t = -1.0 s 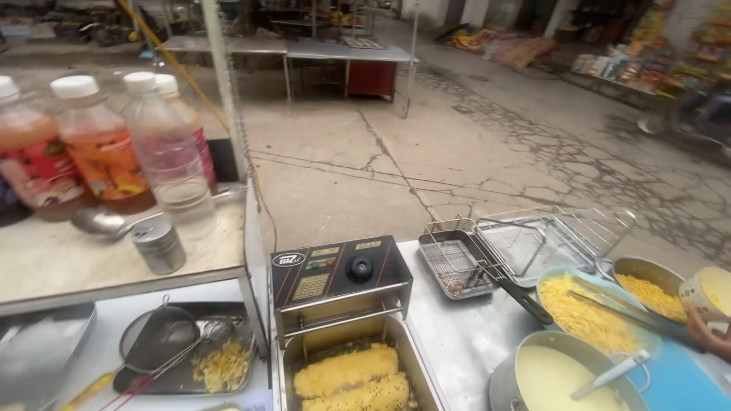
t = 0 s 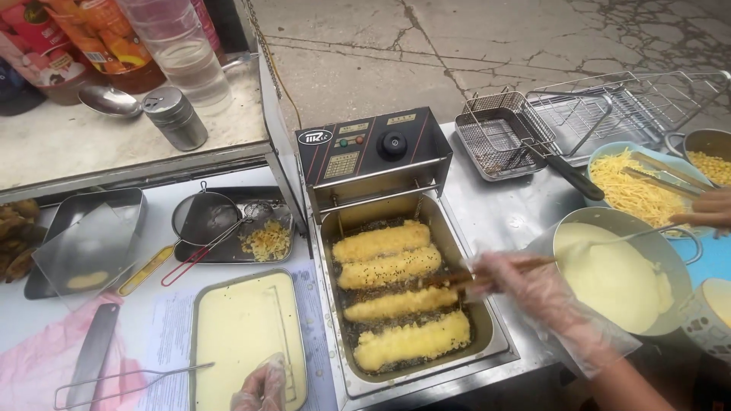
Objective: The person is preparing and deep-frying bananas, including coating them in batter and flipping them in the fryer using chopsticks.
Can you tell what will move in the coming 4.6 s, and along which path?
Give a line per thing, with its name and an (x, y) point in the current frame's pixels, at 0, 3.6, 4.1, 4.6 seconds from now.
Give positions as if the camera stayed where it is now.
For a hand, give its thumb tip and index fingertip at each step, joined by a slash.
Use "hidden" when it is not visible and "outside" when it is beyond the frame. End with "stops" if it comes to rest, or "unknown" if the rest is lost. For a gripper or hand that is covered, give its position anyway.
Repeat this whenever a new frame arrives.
pair of wooden chopsticks: (485, 272) (481, 325) (508, 351) (505, 317)
left hand: (277, 366)/(280, 364) (296, 376)/(297, 364) (296, 376)/(296, 367) (301, 371)/(304, 362)
right hand: (478, 263)/(474, 275) (479, 311)/(461, 321) (520, 318)/(483, 330) (486, 319)/(478, 313)

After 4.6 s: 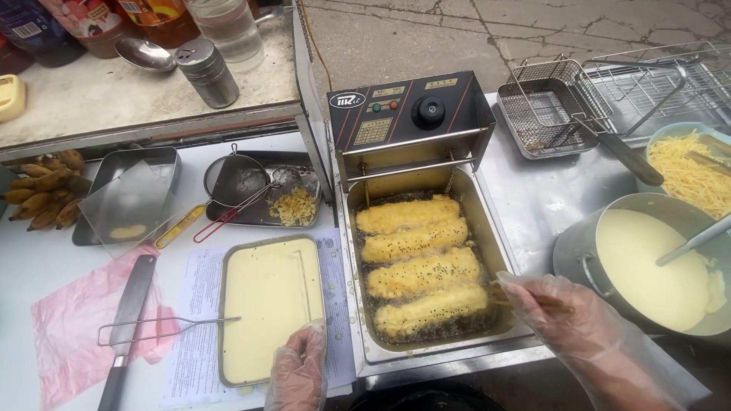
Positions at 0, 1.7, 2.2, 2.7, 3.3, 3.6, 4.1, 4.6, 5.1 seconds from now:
pair of wooden chopsticks: (531, 299) (511, 314) (502, 307) (525, 299) (525, 286) (414, 211) (404, 206) (509, 288) (440, 273)
left hand: (321, 331)/(323, 324) (311, 330)/(314, 320) (314, 325)/(319, 320) (313, 325)/(317, 319) (302, 338)/(308, 331) (291, 348)/(298, 342) (285, 356)/(286, 345) (317, 319)/(323, 313) (309, 323)/(311, 312)
right hand: (511, 300)/(503, 293) (539, 302)/(511, 292) (487, 321)/(476, 312) (516, 302)/(512, 295) (520, 277)/(510, 271) (414, 201)/(404, 210) (400, 215)/(393, 204) (511, 293)/(484, 281) (426, 265)/(453, 284)

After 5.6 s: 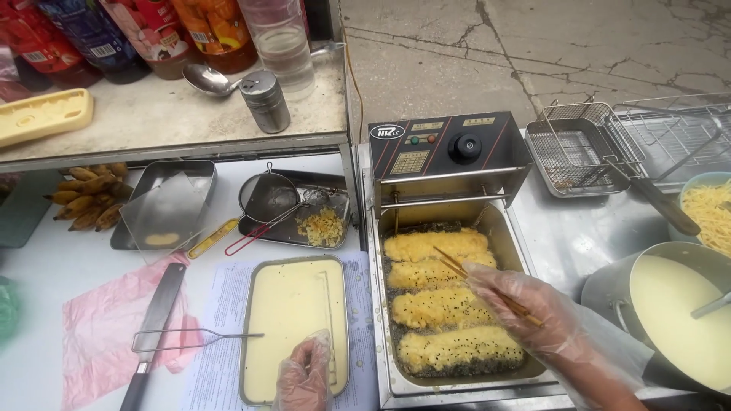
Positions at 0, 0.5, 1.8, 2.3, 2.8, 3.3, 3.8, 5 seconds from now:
pair of wooden chopsticks: (489, 287) (482, 257) (563, 297) (541, 329) (550, 308) (554, 300) (566, 294) (597, 283)
right hand: (491, 281)/(476, 286) (474, 252)/(497, 277) (553, 295)/(547, 285) (536, 341)/(526, 324) (538, 307)/(527, 297) (543, 306)/(537, 290) (562, 294)/(555, 280) (594, 263)/(583, 267)

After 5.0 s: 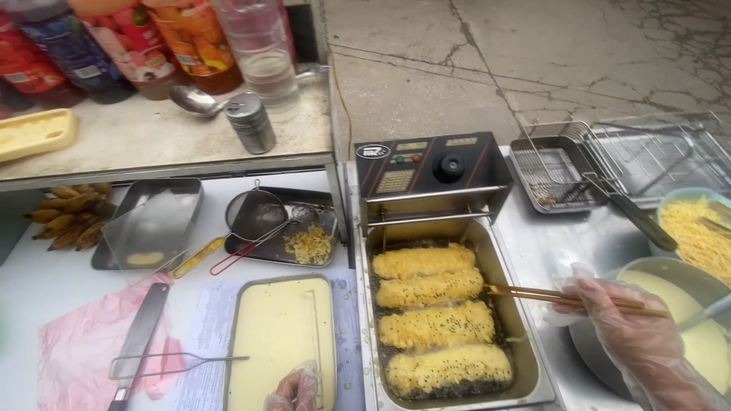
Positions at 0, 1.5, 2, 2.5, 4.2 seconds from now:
pair of wooden chopsticks: (578, 300) (561, 347) outside outside (537, 338)
right hand: (575, 281)/(565, 284) (552, 347)/(546, 333) (466, 350)/(462, 353) outside (553, 328)/(531, 327)

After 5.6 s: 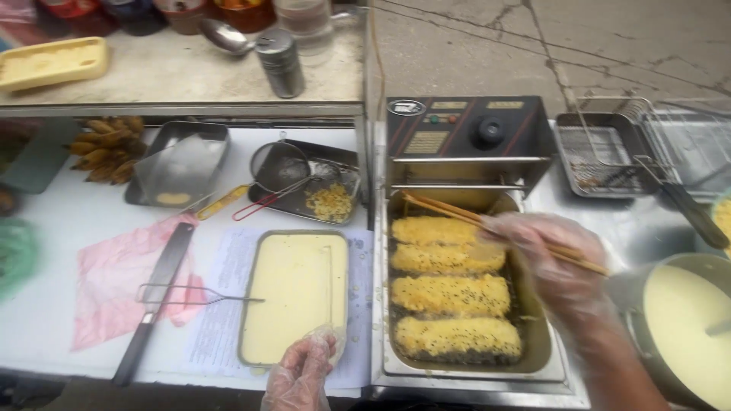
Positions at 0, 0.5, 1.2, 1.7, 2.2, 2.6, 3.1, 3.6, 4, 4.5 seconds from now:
pair of wooden chopsticks: (505, 233) (383, 195) (457, 327) (480, 325) (466, 370) (468, 358) (489, 342) (369, 209) (426, 212) (483, 268)
left hand: (320, 346)/(328, 340) (271, 364)/(285, 352) (323, 327)/(331, 318) (321, 334)/(329, 327) (325, 338)/(335, 332) (320, 344)/(326, 337) (319, 348)/(327, 345) (294, 365)/(302, 356) (290, 358)/(300, 349) (314, 335)/(323, 330)
right hand: (509, 227)/(494, 227) (379, 201)/(375, 189) (445, 327)/(441, 318) (482, 308)/(470, 315) (461, 383)/(455, 359) (464, 349)/(466, 361) (501, 322)/(507, 340) (361, 210)/(356, 203) (424, 202)/(425, 201) (481, 273)/(482, 259)

